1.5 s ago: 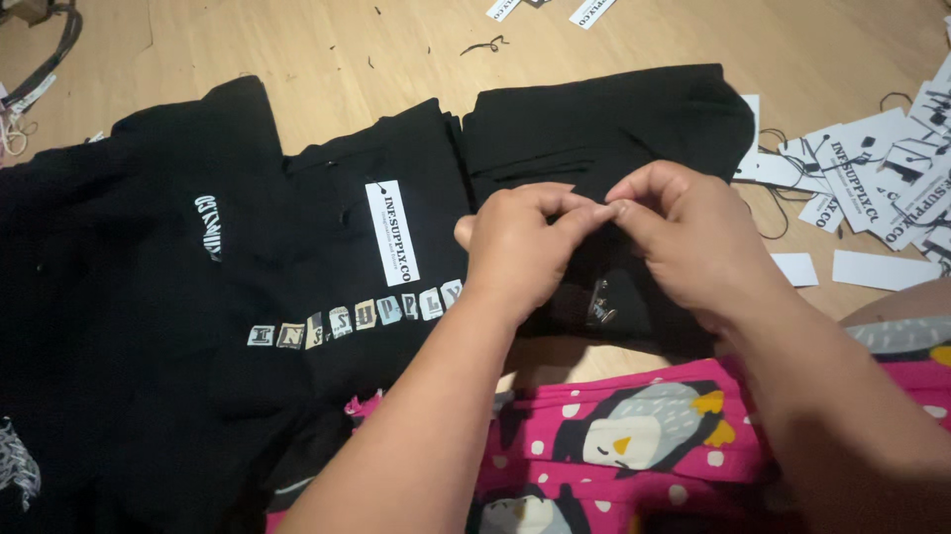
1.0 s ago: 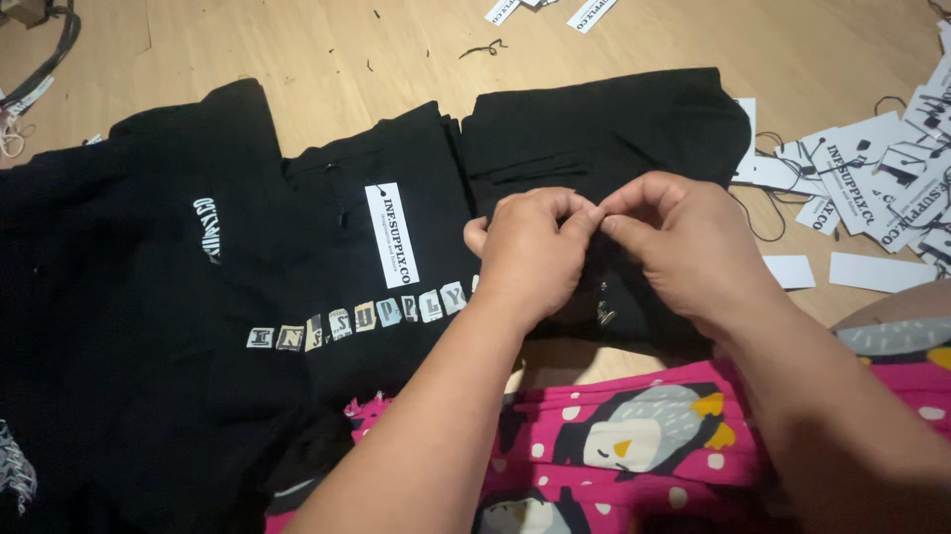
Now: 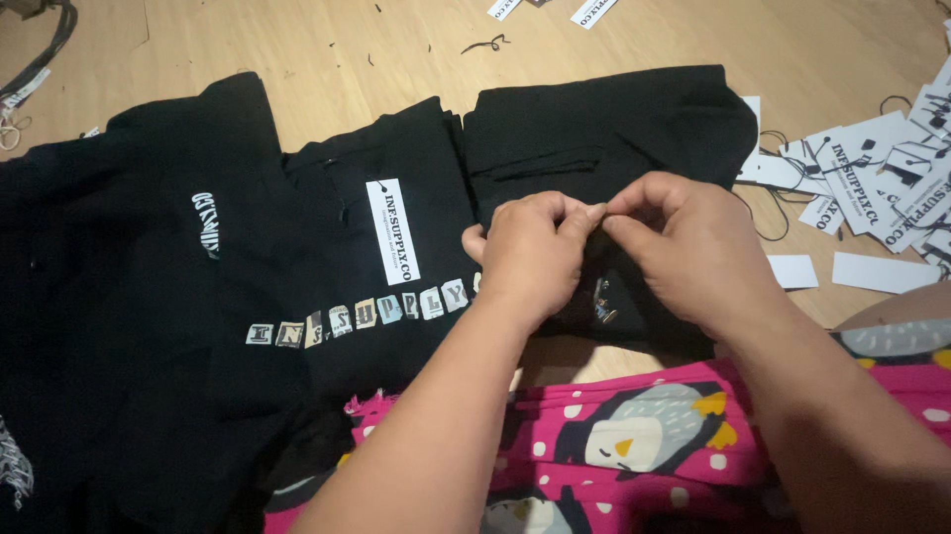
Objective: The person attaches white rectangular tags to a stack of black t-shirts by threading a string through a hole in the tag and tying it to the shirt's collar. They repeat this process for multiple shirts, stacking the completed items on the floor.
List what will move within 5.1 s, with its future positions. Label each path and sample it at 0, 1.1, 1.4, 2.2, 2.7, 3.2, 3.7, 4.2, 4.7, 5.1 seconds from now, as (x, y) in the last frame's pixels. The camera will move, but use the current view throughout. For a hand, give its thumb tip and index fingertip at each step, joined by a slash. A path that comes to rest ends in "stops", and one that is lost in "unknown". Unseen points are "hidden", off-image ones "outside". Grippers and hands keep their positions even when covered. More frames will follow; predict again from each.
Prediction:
white rectangular brand tag: (789, 271) (789, 271) (789, 271) (675, 285) (622, 218) (669, 249) (627, 291) (640, 281) stops
thin black tag string: (603, 209) (597, 199) (575, 185) (591, 173) (628, 155) (620, 162) (615, 196) (627, 164) (638, 158) (636, 159)
left hand: (587, 211)/(593, 226) (585, 200)/(579, 217) (543, 170)/(541, 197) (584, 177)/(586, 171) (619, 149)/(625, 150) (614, 170)/(619, 166) (600, 200)/(618, 189) (594, 148)/(604, 152) (619, 144)/(607, 114) (623, 147)/(619, 128)
right hand: (619, 224)/(610, 220) (605, 217)/(595, 212) (611, 215)/(604, 209) (631, 175)/(627, 167) (656, 166)/(675, 138) (625, 189)/(622, 180) (620, 229)/(607, 226) (644, 165)/(643, 163) (637, 158)/(650, 155) (633, 158)/(633, 163)

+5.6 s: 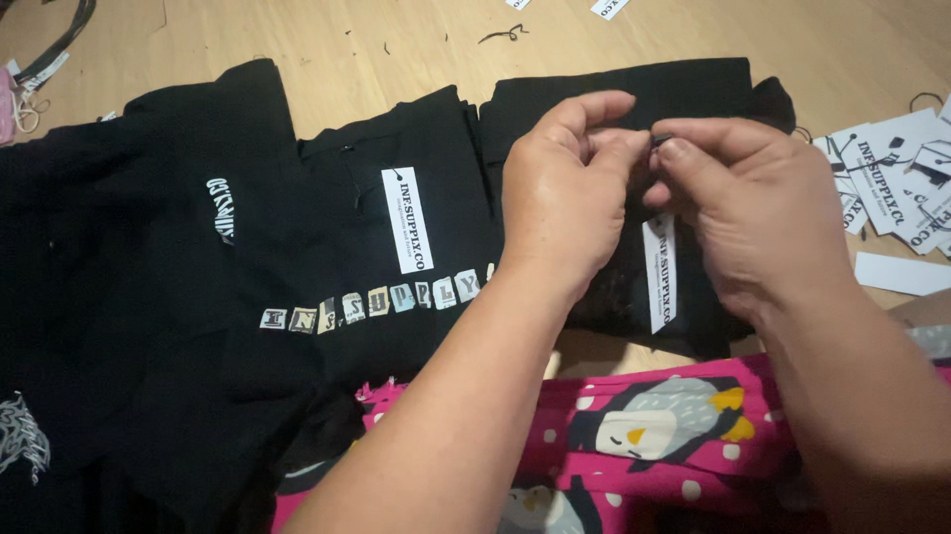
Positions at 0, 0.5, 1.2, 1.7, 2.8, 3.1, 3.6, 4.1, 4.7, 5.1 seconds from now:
black t-shirt with skeleton print: (635, 225) (642, 241) (640, 254) (637, 249) (642, 250) (648, 263) stops
white rectangular brand tag: (660, 271) (674, 286) (675, 275) (676, 273) (671, 264) (675, 266) stops
thin black tag string: (655, 148) (666, 147) (665, 153) (664, 153) (672, 140) (678, 139) (667, 144) stops
left hand: (639, 137)/(633, 103) (640, 142)/(640, 83) (644, 151)/(644, 89) (642, 148)/(631, 96) (650, 122)/(627, 52) (663, 127)/(621, 58) (648, 128)/(599, 83) (639, 128)/(595, 80) (634, 124)/(593, 91) (641, 127)/(588, 80)
right hand: (659, 148)/(651, 130) (668, 141)/(650, 136) (673, 146)/(660, 140) (668, 148)/(660, 142) (683, 140)/(658, 136) (684, 140)/(638, 136) (679, 145)/(683, 146) (668, 146)/(674, 148) stops

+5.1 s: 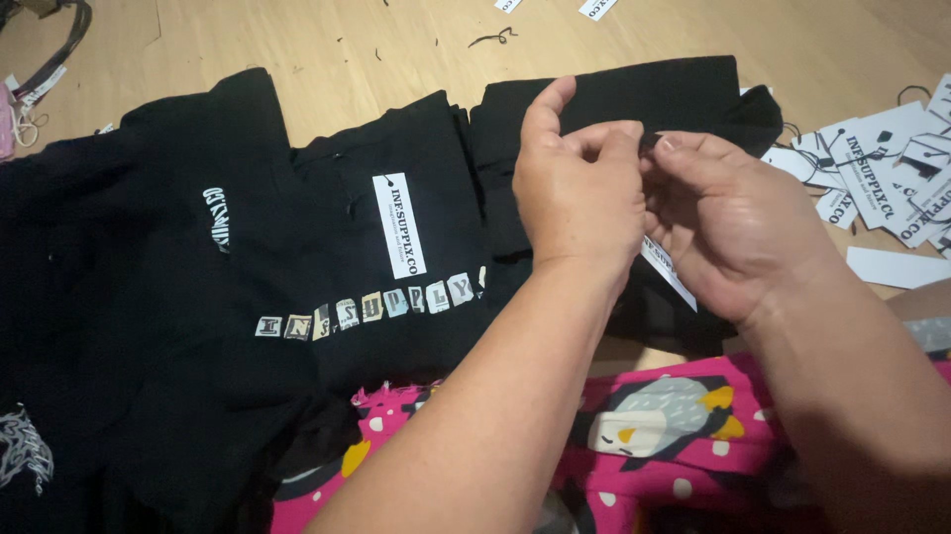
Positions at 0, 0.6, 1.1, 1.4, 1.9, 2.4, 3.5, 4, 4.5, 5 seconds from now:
black t-shirt with skeleton print: (643, 267) (644, 269) (644, 269) (620, 235) (620, 236) (620, 239) (623, 241) (631, 238) (624, 251) (616, 252)
white rectangular brand tag: (667, 268) (668, 270) (667, 270) (657, 264) (660, 263) (660, 264) (676, 286) (675, 275) (665, 277) (634, 79)
thin black tag string: (649, 145) (652, 145) (658, 145) (652, 156) (647, 161) (645, 180) (636, 193) (639, 199) (633, 239) (633, 239)
left hand: (626, 130)/(574, 84) (632, 125)/(583, 80) (640, 128)/(598, 77) (648, 154)/(595, 104) (648, 155)/(602, 106) (652, 165)/(598, 130) (634, 187)/(642, 190) (624, 187)/(641, 185) (594, 237)/(613, 224) (527, 274)/(575, 235)
right hand: (655, 146)/(659, 149) (656, 148)/(655, 150) (658, 148)/(654, 149) (657, 154)/(661, 163) (655, 156)/(652, 154) (657, 182)/(645, 180) (640, 222)/(636, 208) (672, 214)/(647, 199) (662, 240)/(650, 227) (690, 215)/(703, 112)

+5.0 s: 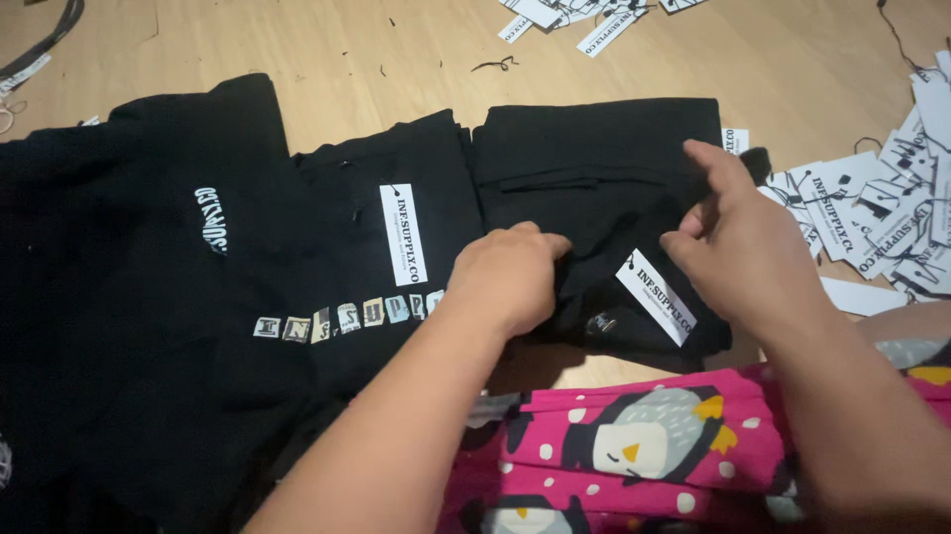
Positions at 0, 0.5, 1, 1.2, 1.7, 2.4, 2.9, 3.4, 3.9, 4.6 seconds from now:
black t-shirt with skeleton print: (609, 270) (607, 267) (613, 246) (604, 227) (601, 220) (597, 216) (597, 215) (597, 221) (604, 219) (610, 217)
left hand: (525, 287)/(570, 253) (559, 243)/(563, 249) (559, 277)/(565, 232) (516, 162)/(514, 145) (569, 241)/(559, 232) (602, 246)/(556, 192) (584, 339)/(612, 279) (516, 300)/(510, 277) (598, 384)/(598, 381) (566, 243)/(501, 228)
right hand: (679, 239)/(692, 146) (677, 209)/(680, 203) (694, 184)/(709, 154) (701, 173)/(729, 122) (679, 199)/(681, 174) (621, 217)/(633, 175) (652, 249)/(683, 205) (673, 254)/(717, 214) (672, 237)/(678, 224) (676, 231)/(697, 202)

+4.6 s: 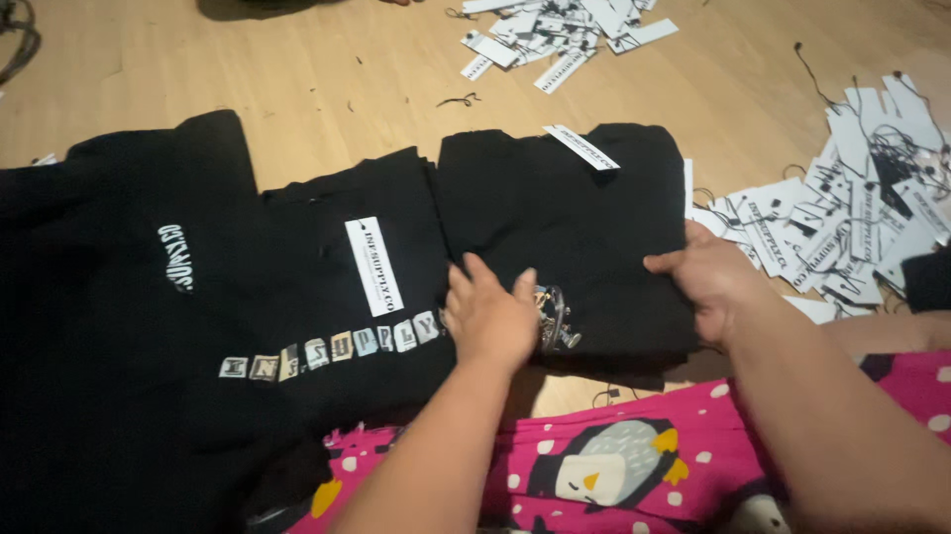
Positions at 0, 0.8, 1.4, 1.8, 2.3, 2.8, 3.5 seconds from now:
black t-shirt with skeleton print: (568, 245) (584, 248) (580, 252) (500, 244) (333, 288) stops
left hand: (527, 271)/(466, 257) (517, 284)/(476, 290) (518, 250)/(496, 250) (402, 247)/(401, 230) (218, 314)/(217, 311) (221, 305)/(171, 257) (417, 334)/(382, 268)
right hand: (627, 258)/(646, 228) (679, 245)/(683, 223) (638, 216)/(650, 214) (557, 230)/(565, 193) (400, 274)/(410, 231) (378, 301)/(374, 200) (437, 332)/(424, 267)

